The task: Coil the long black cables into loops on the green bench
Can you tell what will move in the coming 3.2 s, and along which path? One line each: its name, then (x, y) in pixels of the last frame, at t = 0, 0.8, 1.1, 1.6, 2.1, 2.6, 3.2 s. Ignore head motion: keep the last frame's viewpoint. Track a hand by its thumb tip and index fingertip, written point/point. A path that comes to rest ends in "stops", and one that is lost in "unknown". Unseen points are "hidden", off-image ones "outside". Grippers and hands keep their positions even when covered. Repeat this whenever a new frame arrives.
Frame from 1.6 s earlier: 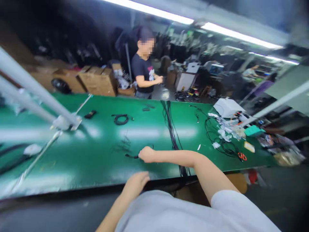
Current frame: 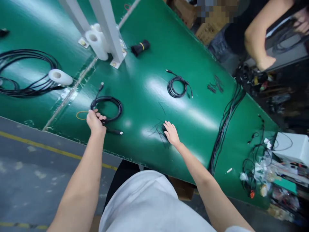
small coiled black cable: (107, 109) (112, 110) (114, 110) (107, 107) stops
bundle of black twist ties: (141, 48) (145, 71) (148, 81) (149, 130) (161, 149) (168, 154) (169, 126)
yellow rubber band: (142, 46) (148, 71) (151, 81) (152, 132) (159, 146) (131, 115) (139, 80)
left hand: (89, 110)/(96, 110) (104, 116)/(100, 113) (103, 115)/(97, 111) (151, 135)/(150, 134) (152, 143)/(152, 145) (135, 115)/(134, 115) (143, 122)/(143, 121)

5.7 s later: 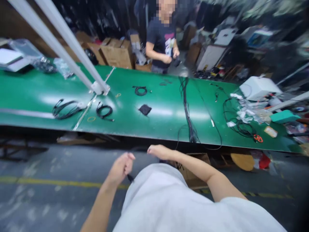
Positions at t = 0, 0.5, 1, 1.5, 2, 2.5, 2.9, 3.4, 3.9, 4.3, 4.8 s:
long black cable: (140, 151) (147, 155) (143, 151) (150, 158) (134, 152) (143, 159) (138, 152) (125, 156) (158, 157) stops
left hand: (126, 156)/(130, 160) (145, 158)/(150, 159) (128, 148)/(132, 153) (150, 157)/(153, 162) (125, 146)/(129, 145) (132, 155)/(136, 161) (146, 151)/(147, 154) (114, 152)/(119, 145) (157, 160)/(159, 164) (156, 161)/(159, 164) (153, 161)/(154, 164)
right hand: (155, 150)/(152, 151) (151, 153)/(152, 154) (163, 137)/(161, 142) (154, 156)/(154, 159) (166, 164)/(168, 165) (174, 136)/(174, 140) (159, 173)/(162, 173) (176, 146)/(179, 150) (162, 148)/(164, 154) (168, 148)/(166, 153) (170, 148)/(165, 149)

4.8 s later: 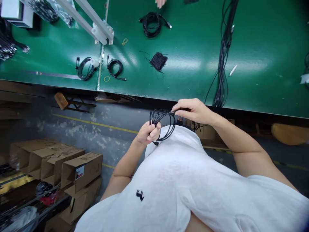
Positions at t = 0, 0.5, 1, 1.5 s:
long black cable: (162, 124) (148, 116) (159, 113) (135, 120)
left hand: (155, 125)/(158, 128) (160, 125)/(162, 126) (162, 121)/(164, 124) (127, 127)/(132, 130)
right hand: (176, 114)/(172, 114) (178, 114)/(174, 113) (175, 113)/(174, 115) outside

